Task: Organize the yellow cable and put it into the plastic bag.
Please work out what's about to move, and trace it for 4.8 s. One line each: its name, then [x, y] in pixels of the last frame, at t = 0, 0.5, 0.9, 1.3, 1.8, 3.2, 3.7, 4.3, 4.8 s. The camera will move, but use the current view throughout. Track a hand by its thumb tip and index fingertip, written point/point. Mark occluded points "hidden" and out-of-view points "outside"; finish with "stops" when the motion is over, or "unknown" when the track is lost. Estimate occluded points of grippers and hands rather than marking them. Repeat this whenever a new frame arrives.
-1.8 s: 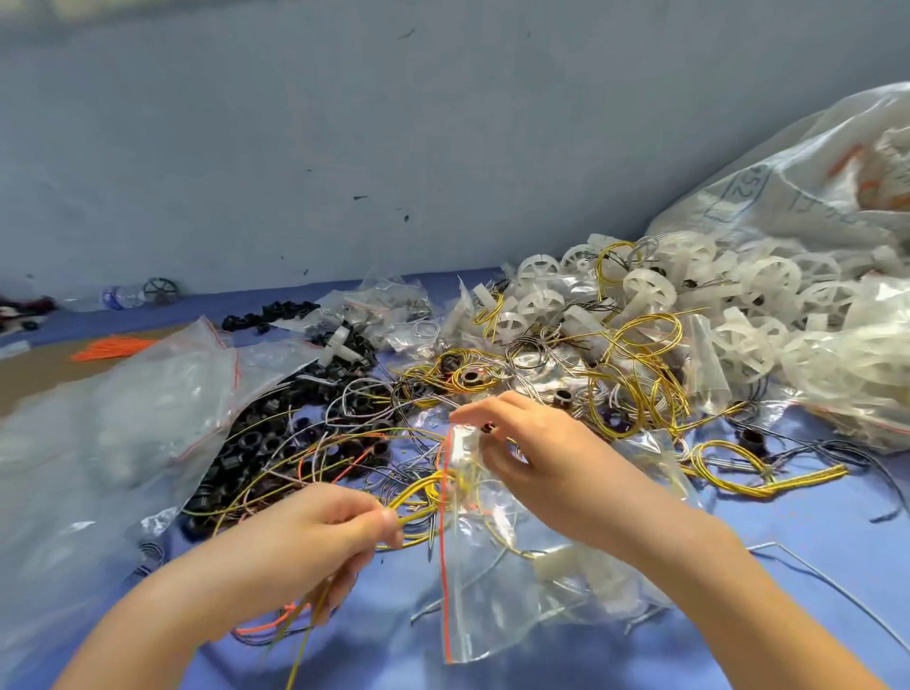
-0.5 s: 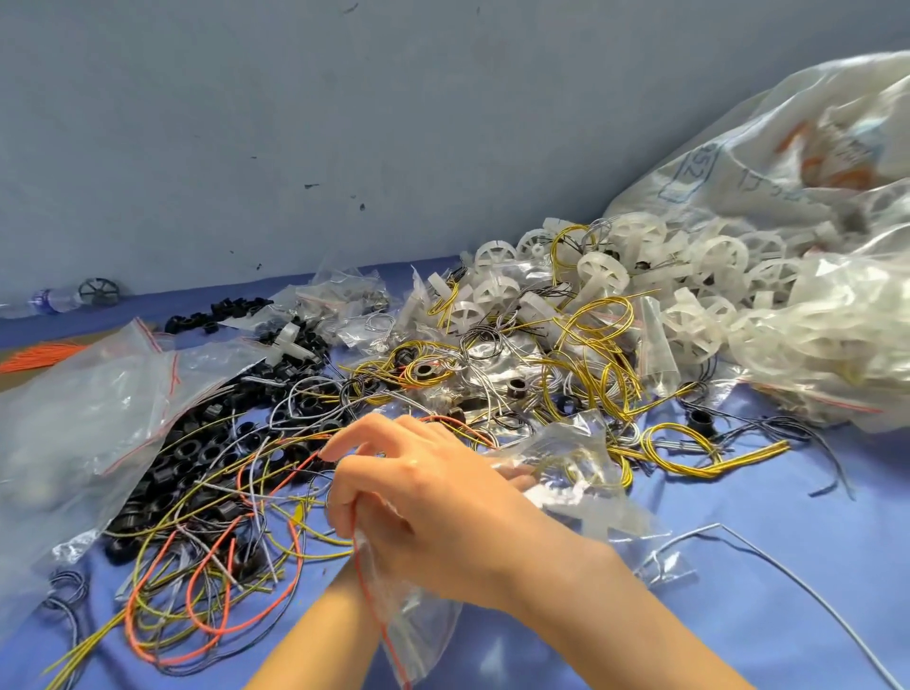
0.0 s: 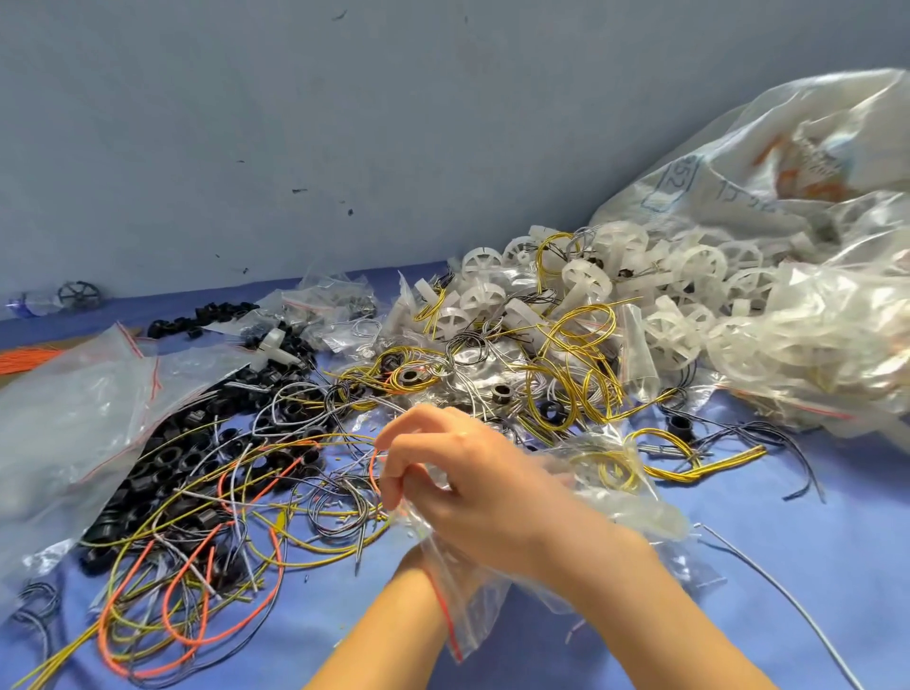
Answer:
large clear zip bag with red seal: [547, 541] [517, 520] [532, 515] [539, 521] [530, 510] [540, 530] [511, 533] [515, 518] [528, 527]
coiled yellow cable: hidden hidden [614, 471] [623, 475] [607, 465] [601, 467] [607, 464] [600, 461] [582, 466]
black plastic ring nut: hidden hidden hidden hidden hidden hidden [374, 528] [375, 466] [415, 515]
right hand: [405, 474]/[380, 504] [498, 403]/[458, 382] [605, 356]/[576, 315] [643, 350]/[626, 320] [600, 376]/[568, 372] [581, 377]/[556, 379] [440, 455]/[386, 451] [416, 448]/[394, 462] [404, 458]/[377, 476]

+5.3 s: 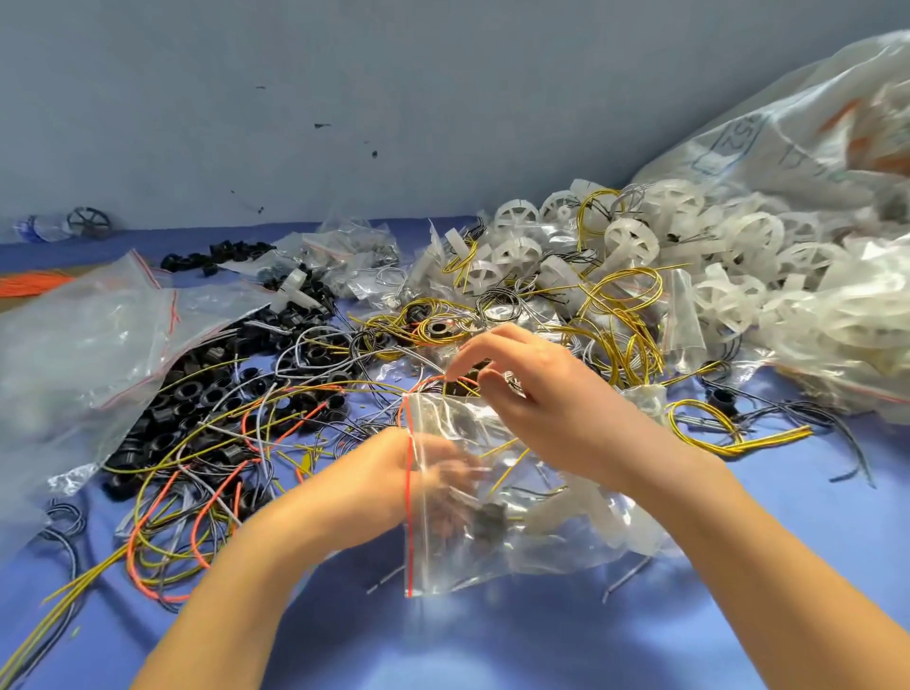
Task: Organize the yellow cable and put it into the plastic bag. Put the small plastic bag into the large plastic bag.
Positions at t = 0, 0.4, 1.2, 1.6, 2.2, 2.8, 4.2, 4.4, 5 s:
small zip bag of metal parts: hidden hidden [565, 321] [575, 331] [569, 329] [682, 188] [506, 275] [480, 306] [484, 309]
left hand: [446, 475]/[472, 484] [388, 354]/[412, 355] [528, 272]/[530, 272] [513, 316]/[514, 332] [516, 292]/[509, 297] [556, 109]/[553, 112] [483, 332]/[502, 328] [482, 331]/[506, 320] [488, 352]/[511, 354]
right hand: [481, 375]/[443, 376] [559, 355]/[529, 355] [652, 318]/[624, 315] [675, 326]/[647, 325] [665, 324]/[636, 328] [589, 261]/[556, 241] [502, 271]/[480, 281] [487, 329]/[473, 303] [499, 322]/[475, 328]

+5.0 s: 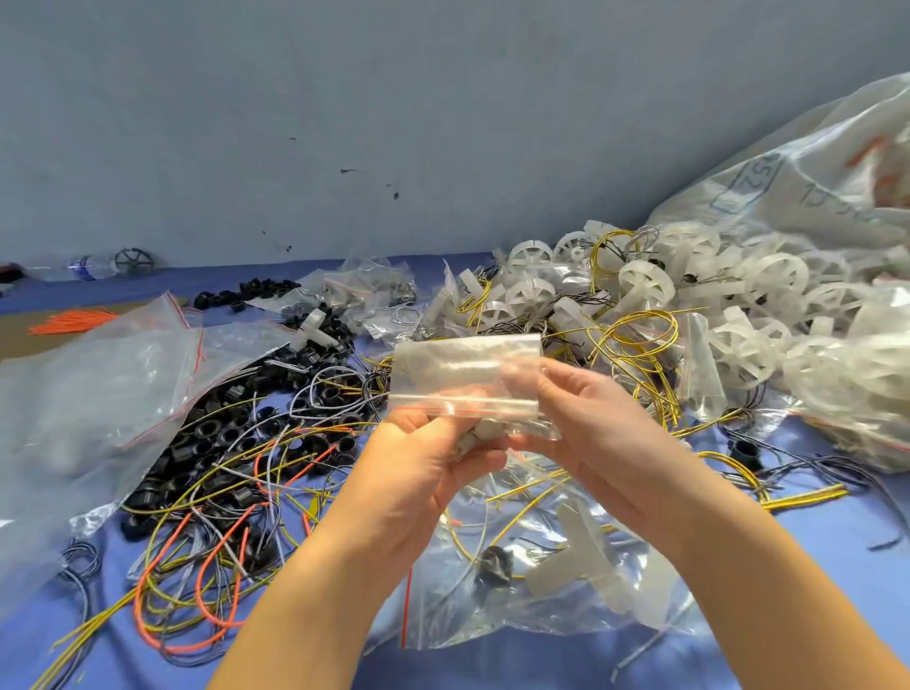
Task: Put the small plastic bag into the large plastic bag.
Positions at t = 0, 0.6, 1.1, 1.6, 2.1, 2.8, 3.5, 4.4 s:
small zip bag of metal parts: [469, 388] [449, 384] [431, 403] [450, 405] [445, 369] [471, 375] [492, 393] [429, 400]
left hand: [490, 407]/[512, 411] [456, 404]/[480, 404] [453, 389]/[462, 397] [461, 391]/[475, 401] [458, 387]/[465, 414] [482, 408]/[487, 397] [469, 388]/[487, 390] [390, 400]/[401, 393]
right hand: [501, 377]/[478, 381] [468, 427]/[462, 394] [459, 414]/[456, 399] [465, 413]/[461, 391] [469, 430]/[467, 392] [485, 408]/[480, 395] [488, 423]/[480, 393] [467, 383]/[455, 384]

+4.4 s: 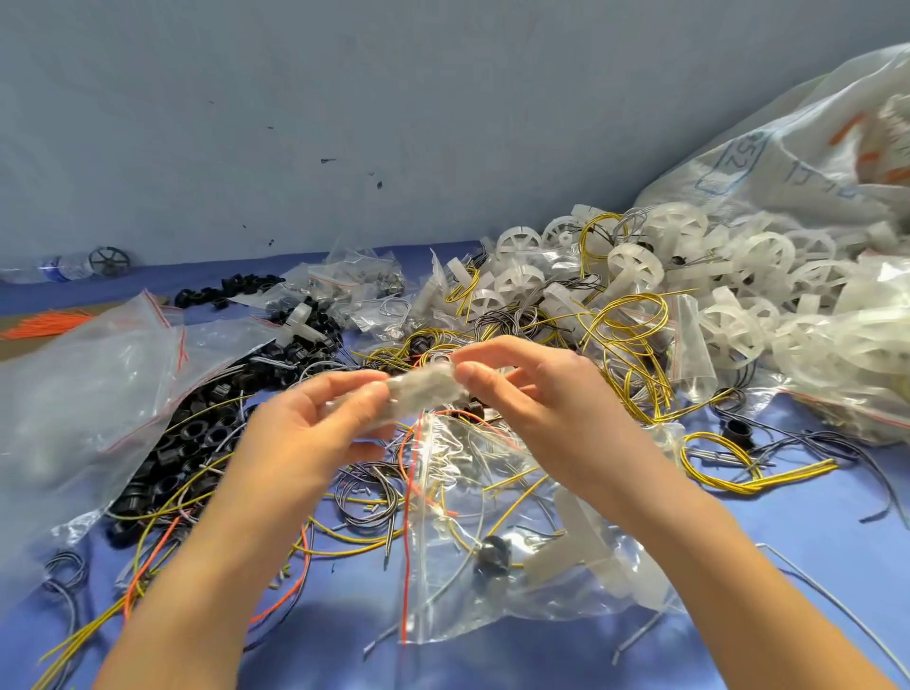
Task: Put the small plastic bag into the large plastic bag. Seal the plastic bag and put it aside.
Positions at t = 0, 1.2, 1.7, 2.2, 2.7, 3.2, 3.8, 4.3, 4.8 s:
large clear zip bag with red seal: [533, 534] [560, 531] [576, 522] [532, 525] [546, 414] [564, 402] [606, 334] [549, 474] [544, 466]
coiled yellow cable: [526, 487] [641, 476] [654, 460] [656, 464] [659, 469] [687, 444] [782, 356] [620, 605] [608, 587]
black plastic ring nut: [492, 556] hidden hidden hidden [487, 410] [604, 494] [654, 473] hidden hidden
right hand: [459, 373]/[447, 374] [412, 455]/[394, 460] [449, 413]/[420, 384] [462, 422]/[467, 438] [563, 300]/[560, 314] [697, 252]/[660, 249] [859, 162]/[854, 102] [635, 301]/[622, 273] [511, 344]/[517, 347]

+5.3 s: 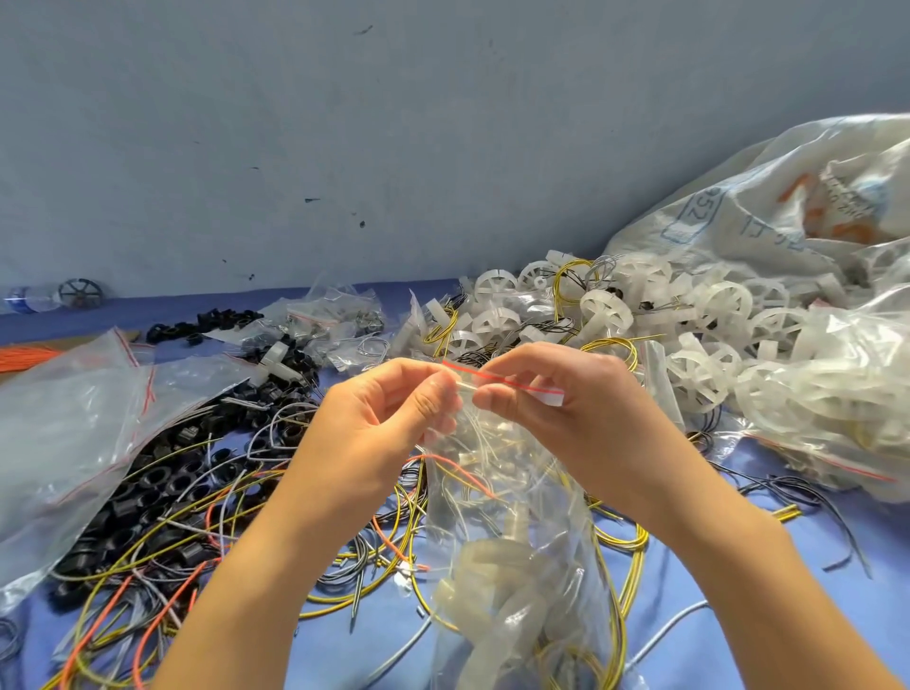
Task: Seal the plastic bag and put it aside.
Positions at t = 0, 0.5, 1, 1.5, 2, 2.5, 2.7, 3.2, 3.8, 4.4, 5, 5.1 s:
large clear zip bag with red seal: [512, 534] [517, 540] [508, 543] [511, 547] [512, 546] [512, 546] [511, 546] [513, 548] stops
left hand: [449, 381]/[463, 389] [468, 386]/[480, 387] [455, 399]/[461, 409] [446, 401]/[469, 402] [457, 391]/[475, 397] [451, 380]/[468, 385] [453, 390]/[467, 382] [477, 407]/[485, 375] [465, 402]/[480, 395] [453, 402]/[469, 396] [470, 404]/[478, 398] [471, 403]/[477, 397]
right hand: [476, 396]/[474, 386] [478, 389]/[473, 384] [494, 390]/[484, 386] [489, 398]/[479, 395] [490, 407]/[483, 391] [499, 402]/[496, 393] [499, 408]/[489, 394] [484, 394]/[478, 397] [474, 402]/[471, 401] [477, 403]/[463, 398] [471, 403]/[465, 402] [475, 404]/[469, 403]

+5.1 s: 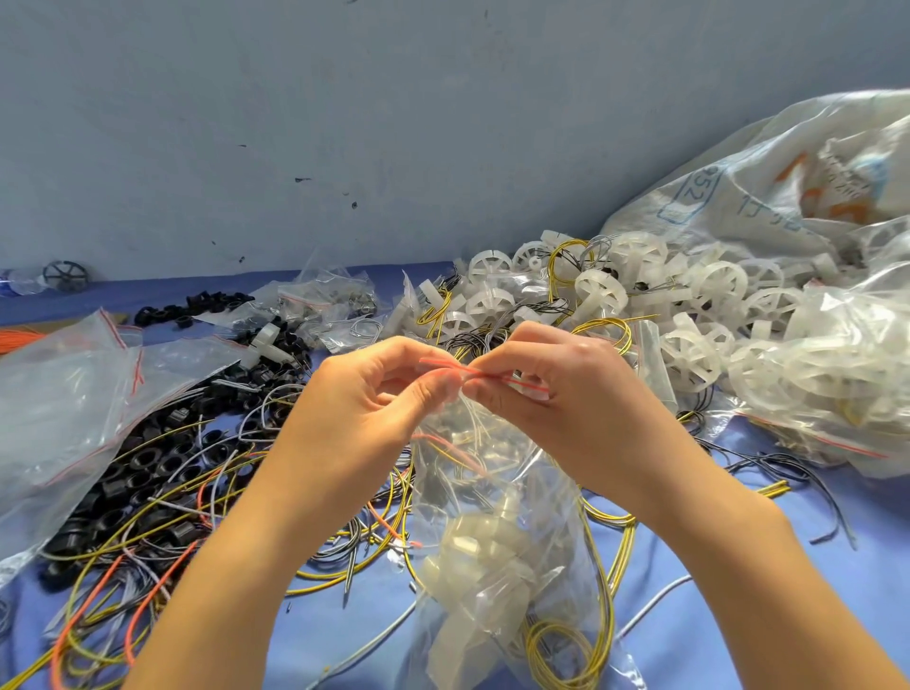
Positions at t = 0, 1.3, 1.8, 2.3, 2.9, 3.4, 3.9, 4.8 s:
large clear zip bag with red seal: [505, 526] [488, 536] [476, 538] [470, 538] [471, 537] [473, 534] [481, 533] [494, 526]
coiled yellow cable: [563, 650] [557, 659] [550, 657] [546, 657] [545, 659] [546, 661] [551, 662] [546, 656]
left hand: [461, 378]/[468, 372] [458, 386]/[460, 385] [463, 385]/[462, 389] [468, 389]/[461, 388] [489, 379]/[487, 387] [462, 387]/[463, 400] [434, 397]/[430, 406] [448, 379]/[467, 367]
right hand: [466, 379]/[461, 379] [464, 385]/[452, 384] [481, 385]/[468, 380] [491, 389]/[477, 380] [484, 383]/[472, 378] [493, 378]/[480, 374] [496, 378]/[485, 377] [459, 379]/[449, 371]

